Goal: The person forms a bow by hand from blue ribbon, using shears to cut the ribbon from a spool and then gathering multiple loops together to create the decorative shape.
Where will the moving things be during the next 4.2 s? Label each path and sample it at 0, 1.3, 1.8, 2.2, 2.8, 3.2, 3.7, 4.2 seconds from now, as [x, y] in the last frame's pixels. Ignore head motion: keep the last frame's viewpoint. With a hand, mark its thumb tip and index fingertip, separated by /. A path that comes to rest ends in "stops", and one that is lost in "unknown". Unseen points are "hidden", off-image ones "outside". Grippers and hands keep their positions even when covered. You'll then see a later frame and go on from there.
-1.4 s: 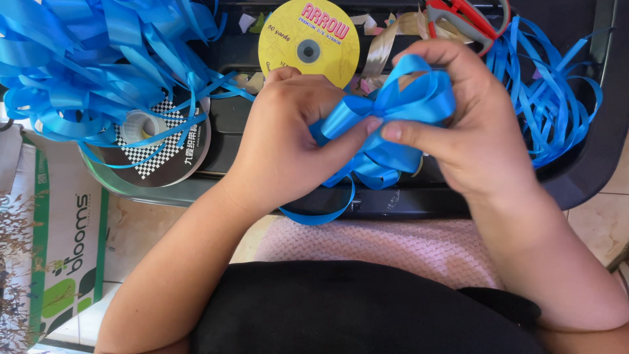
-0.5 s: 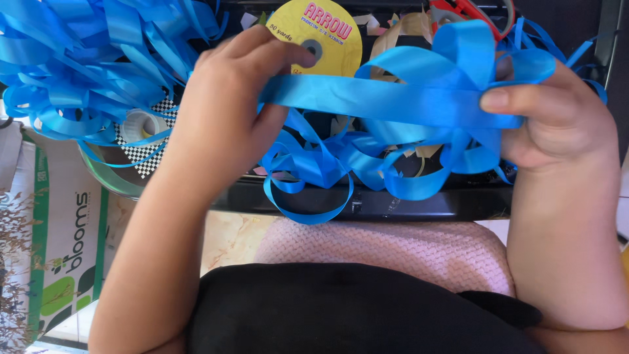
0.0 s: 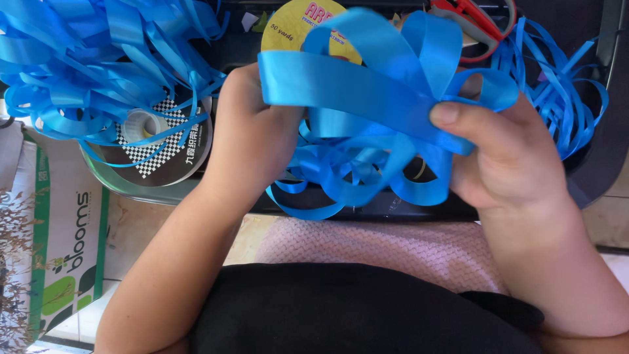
blue satin ribbon bow: [403, 103] [383, 91] [394, 82] [388, 85] [375, 93] [379, 98] [397, 148] [343, 163]
left hand: [305, 69]/[297, 111] [341, 68]/[344, 105] [354, 97]/[367, 83] [385, 138]/[379, 85] [387, 103]/[347, 135] [388, 111]/[383, 98] [391, 160]/[341, 157] [336, 166]/[309, 160]
right hand: [439, 109]/[424, 91] [411, 109]/[410, 74] [417, 88]/[431, 58] [414, 88]/[422, 72] [396, 109]/[403, 83] [405, 100]/[449, 42] [404, 155]/[402, 85] [477, 31]/[493, 7]

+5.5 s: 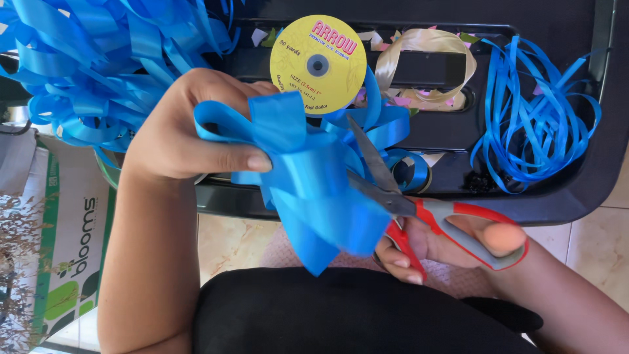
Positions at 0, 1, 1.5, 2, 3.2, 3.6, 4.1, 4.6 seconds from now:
blue satin ribbon bow: [300, 172] [148, 263] [79, 304] [328, 159] [367, 158] [372, 160] [372, 163] [371, 155]
red and gray scissors: [423, 211] [451, 133] [450, 141] [435, 76] [416, 68] stops
right hand: [512, 241]/[367, 235] [538, 165]/[396, 152] [474, 156]/[411, 158] [435, 106]/[447, 60] [405, 159]/[398, 124] [408, 163]/[400, 148] [404, 153]/[416, 160] [405, 155]/[407, 139]

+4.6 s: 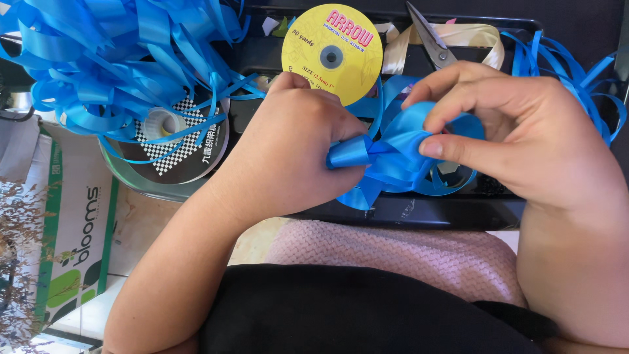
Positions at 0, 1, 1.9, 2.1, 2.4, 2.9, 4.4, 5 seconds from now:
blue satin ribbon bow: [388, 152] [387, 163] [383, 148] [384, 140] [387, 104] [440, 1] [447, 86] [436, 91]
left hand: [360, 164]/[333, 165] [353, 168]/[335, 162] [360, 154]/[333, 160] [359, 147]/[335, 149] [355, 105]/[336, 100] [412, 5]/[382, 3] [430, 93]/[410, 114] [438, 100]/[384, 105]
right hand: [424, 153]/[427, 137] [422, 163]/[423, 150] [426, 126]/[395, 142] [389, 158]/[400, 154] [407, 202]/[426, 202] [514, 84]/[507, 74] [464, 138]/[469, 123] [447, 144]/[457, 87]

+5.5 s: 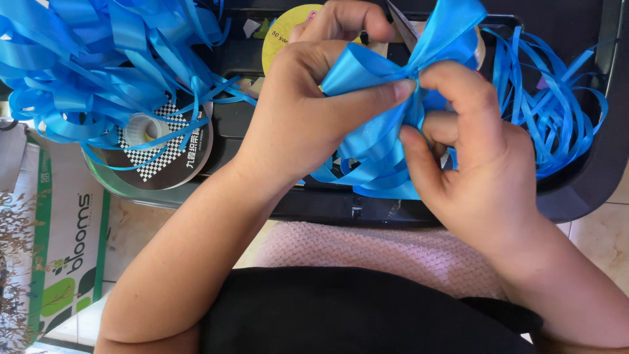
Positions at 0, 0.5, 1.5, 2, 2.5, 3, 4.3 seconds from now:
blue satin ribbon bow: [405, 79] [407, 89] [320, 22] [379, 55] [394, 59] [416, 66] [340, 31]
left hand: [408, 89]/[389, 96] [391, 99]/[381, 109] outside/[274, 27] [372, 63]/[324, 91] [390, 67]/[374, 80] [408, 80]/[396, 102] [331, 16]/[300, 59]
right hand: [414, 128]/[433, 79] [452, 66]/[481, 21] [411, 122]/[411, 124] [411, 80]/[380, 93] [415, 84]/[407, 84] [412, 94]/[411, 101] [411, 119]/[418, 123]

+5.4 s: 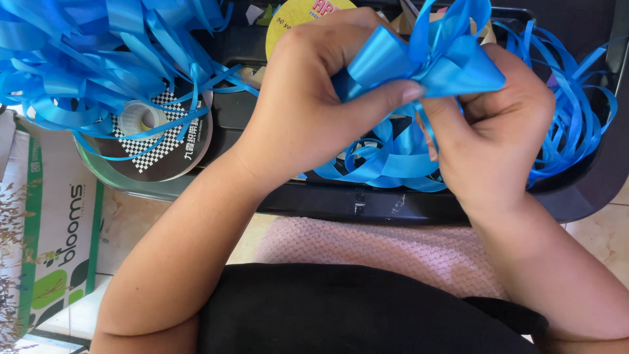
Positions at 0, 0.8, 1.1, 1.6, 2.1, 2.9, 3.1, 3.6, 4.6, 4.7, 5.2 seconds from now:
blue satin ribbon bow: [423, 67] [429, 66] [414, 63] [409, 142] [409, 138] [421, 87] [434, 80] [424, 88] [417, 78] [414, 79] [404, 82]
left hand: [420, 86]/[373, 99] [390, 91]/[405, 111] [375, 83]/[395, 84] [384, 132]/[406, 121] [377, 130]/[395, 121] unknown
right hand: [419, 74]/[444, 114] [421, 87]/[449, 95] [389, 107]/[415, 104] [428, 137]/[421, 118] [399, 133]/[395, 122] [437, 114]/[421, 93] [449, 103]/[442, 86] [437, 103]/[433, 82] [418, 93]/[423, 83] [414, 88]/[428, 77] [419, 82]/[434, 111]

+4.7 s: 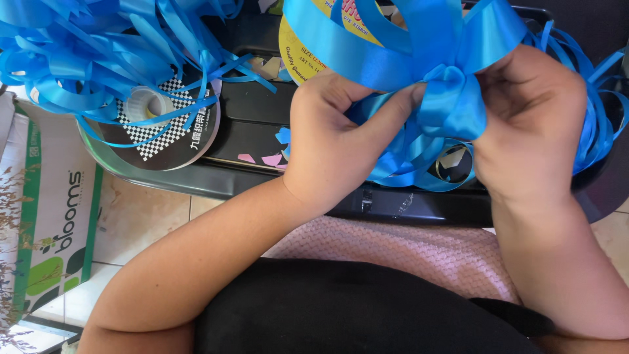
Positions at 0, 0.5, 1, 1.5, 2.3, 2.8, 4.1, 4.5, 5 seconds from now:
blue satin ribbon bow: [434, 74] [425, 77] [440, 82] [422, 78] [398, 88] [396, 83] [407, 105] [417, 106] [423, 104]
thin blue ribbon strip: hidden hidden hidden hidden hidden hidden [585, 86] [556, 99] [512, 155]
left hand: [419, 89]/[396, 126] [412, 84]/[355, 131] [427, 95]/[421, 100] [419, 95]/[364, 124] [410, 105]/[381, 124] [401, 95]/[390, 108] [406, 132]/[396, 130] [416, 132]/[410, 127] [426, 131]/[402, 138]
right hand: [432, 84]/[447, 73] [439, 77]/[452, 108] [437, 92]/[461, 91] [444, 87]/[454, 98] [453, 134]/[426, 89] [444, 128]/[438, 88] [572, 81]/[585, 68] [566, 87]/[611, 76] [500, 142]/[494, 131]

